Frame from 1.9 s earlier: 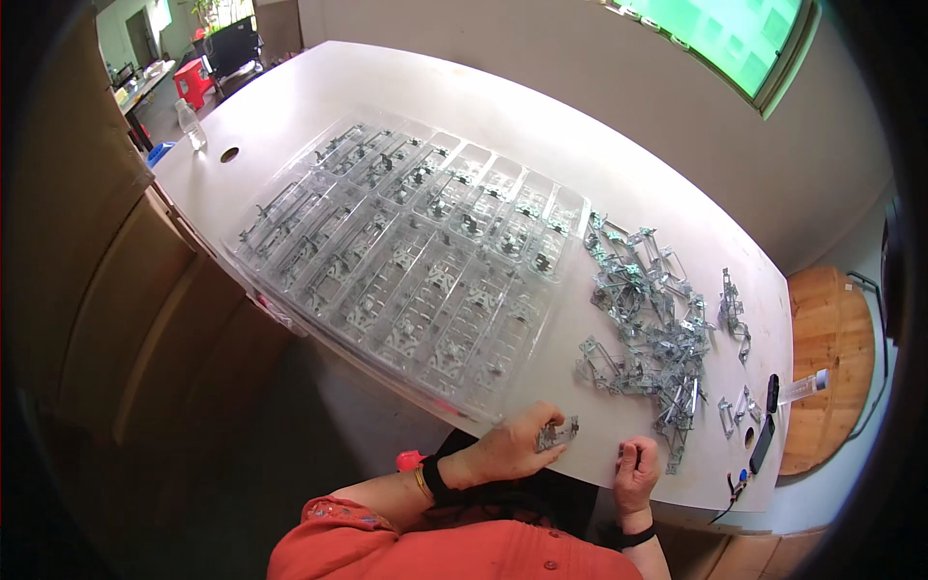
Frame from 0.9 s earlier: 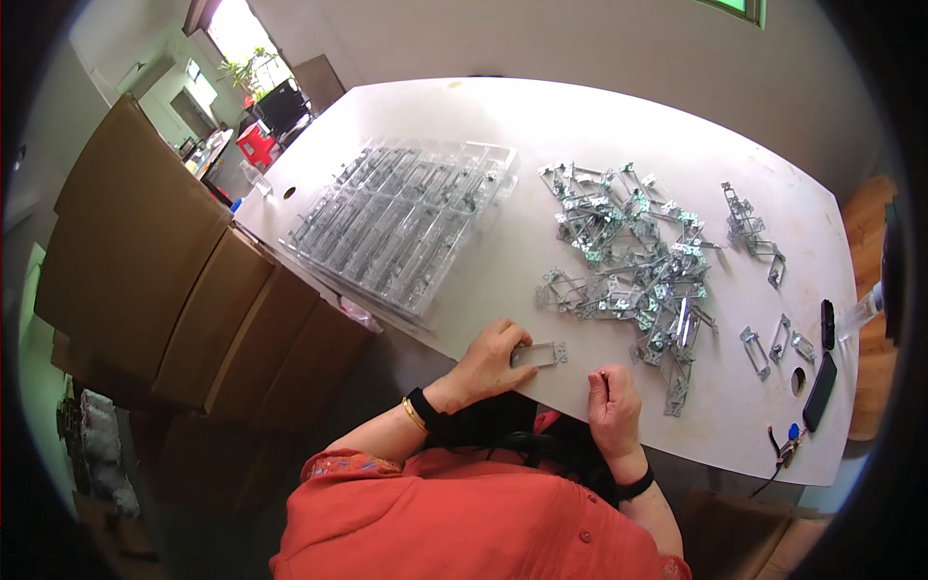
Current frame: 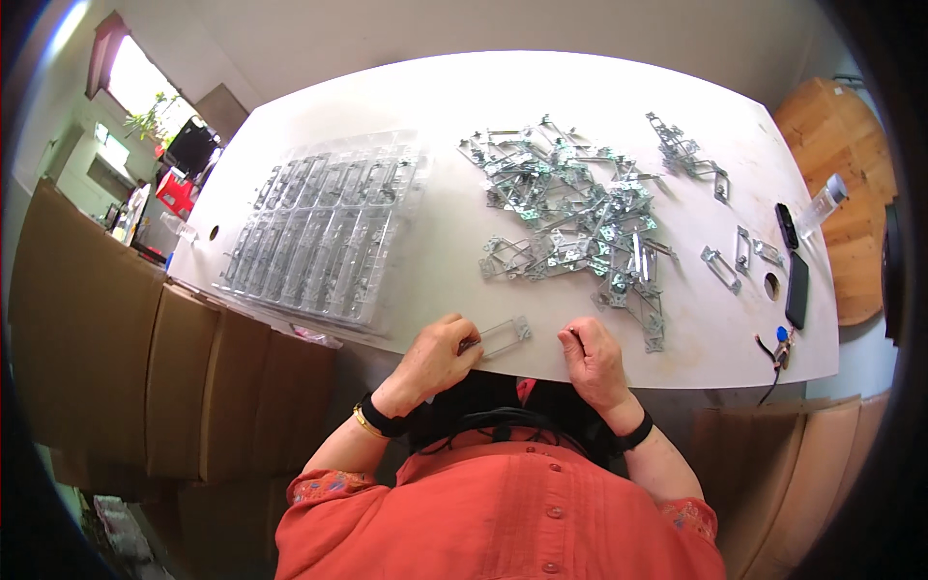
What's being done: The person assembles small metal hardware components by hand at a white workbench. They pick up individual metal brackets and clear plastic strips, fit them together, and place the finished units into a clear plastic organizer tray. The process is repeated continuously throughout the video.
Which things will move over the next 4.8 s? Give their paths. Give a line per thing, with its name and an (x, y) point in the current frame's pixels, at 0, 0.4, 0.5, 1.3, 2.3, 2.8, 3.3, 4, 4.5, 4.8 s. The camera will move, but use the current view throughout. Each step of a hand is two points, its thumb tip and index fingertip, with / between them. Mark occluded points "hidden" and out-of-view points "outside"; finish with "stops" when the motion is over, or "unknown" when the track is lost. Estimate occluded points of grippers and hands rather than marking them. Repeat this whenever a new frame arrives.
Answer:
metal bracket frame: (500, 338) (498, 333) (490, 332) (272, 240) (296, 236) (294, 233) (297, 234) hidden hidden hidden
left hand: (479, 349)/(473, 342) (475, 346)/(470, 339) (465, 349)/(460, 342) (269, 256)/(266, 259) (299, 251)/(294, 256) (298, 252)/(293, 257) (302, 251)/(296, 250) (356, 277)/(348, 262) (504, 373)/(501, 358) (523, 347)/(514, 338)
right hand: (562, 334)/(572, 334) (568, 332)/(575, 333) (571, 331)/(577, 334) (580, 328)/(585, 334) (577, 331)/(583, 337) (577, 331)/(583, 336) (579, 332)/(583, 337) (574, 335)/(579, 337) (562, 338)/(569, 336) (556, 339)/(566, 338)

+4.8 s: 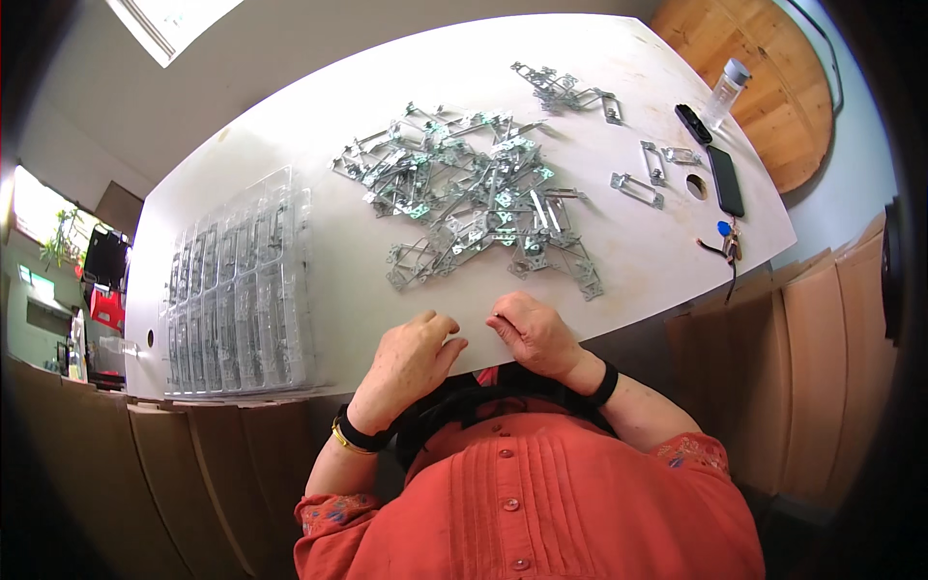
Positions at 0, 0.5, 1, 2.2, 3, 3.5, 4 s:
metal bracket frame: hidden hidden (540, 213) (495, 210) (461, 240) (472, 286) (480, 292)
left hand: (462, 342)/(450, 337) (533, 260)/(528, 249) (537, 247)/(543, 241) (476, 203)/(468, 201) (436, 233)/(429, 234) (429, 284)/(422, 286) (442, 287)/(436, 285)
right hand: (491, 322)/(500, 317) (484, 325)/(489, 316) (484, 330)/(484, 317) (487, 326)/(497, 317) (498, 307)/(503, 303) (518, 286)/(514, 290) (510, 295)/(517, 295)

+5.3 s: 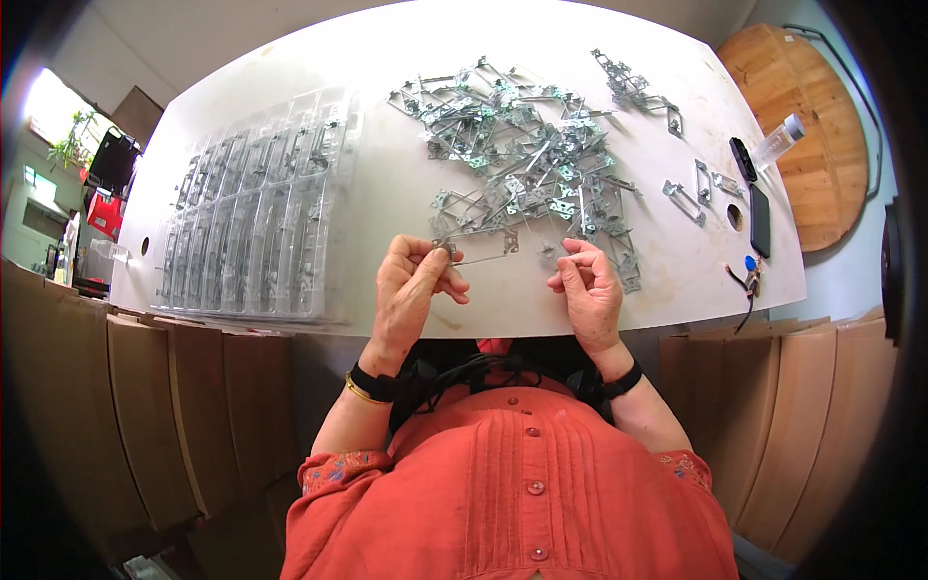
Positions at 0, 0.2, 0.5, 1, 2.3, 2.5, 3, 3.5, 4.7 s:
metal bracket frame: (481, 249) (485, 253) (502, 279) (500, 283) (494, 281) (497, 277) (505, 259) (510, 247) (533, 229)
left hand: (438, 247)/(437, 251) (442, 250)/(443, 255) (462, 276)/(462, 274) (467, 288)/(465, 282) (479, 296)/(467, 281) (482, 293)/(468, 279) (486, 272)/(471, 265) (487, 257)/(477, 250) (510, 241)/(501, 229)
right hand: (562, 262)/(566, 261) (562, 264)/(567, 263) (545, 279)/(550, 279) (535, 287)/(542, 284) (536, 279)/(541, 276) (537, 275)/(542, 272) (546, 249)/(550, 251) (547, 232)/(552, 239) (562, 216)/(569, 221)

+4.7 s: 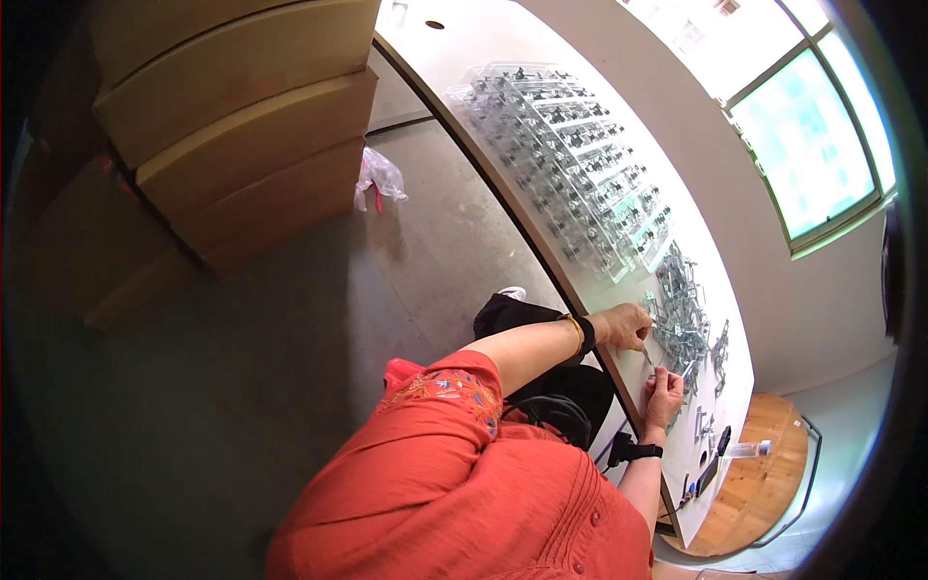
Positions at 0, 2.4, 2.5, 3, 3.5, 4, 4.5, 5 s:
metal bracket frame: (647, 357) (632, 352) stops
left hand: (637, 349)/(636, 339) (619, 352)/(623, 344) (618, 351)/(622, 342) (615, 350)/(619, 343) (619, 350)/(620, 343) (618, 347)/(620, 343) (614, 351)/(619, 347) (616, 355)/(622, 349)
right hand: (663, 366)/(659, 373) (657, 379)/(653, 374) (659, 379)/(655, 373) (656, 379)/(654, 372) (652, 374)/(653, 368) (651, 374)/(651, 372) (649, 373)/(652, 368) (643, 372)/(646, 370)

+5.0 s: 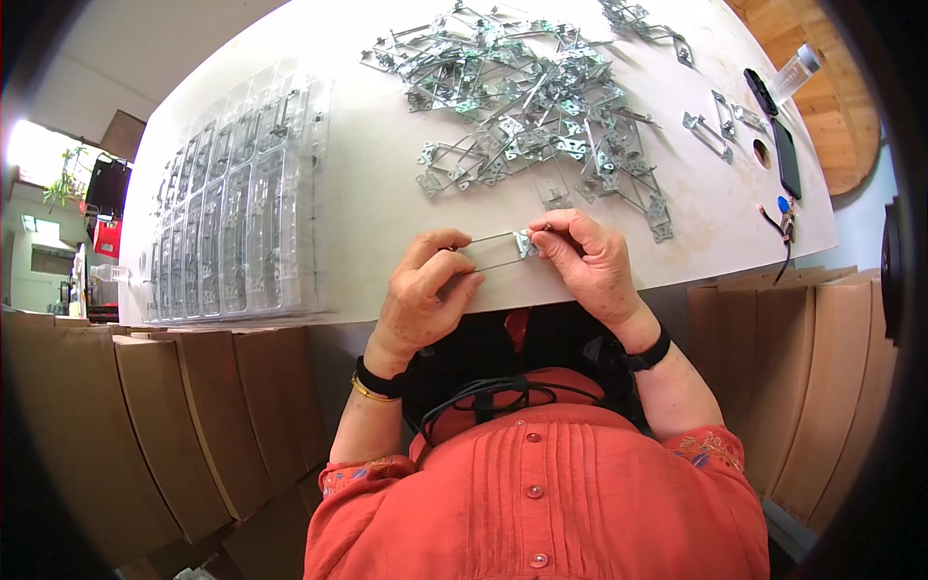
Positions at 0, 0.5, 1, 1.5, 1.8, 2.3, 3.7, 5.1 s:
left hand: (476, 274)/(469, 267) (473, 272)/(470, 241) (476, 275)/(469, 241) (479, 276)/(473, 240) (478, 277)/(472, 241) (477, 277)/(471, 241) (487, 277)/(478, 241) (491, 273)/(482, 239)

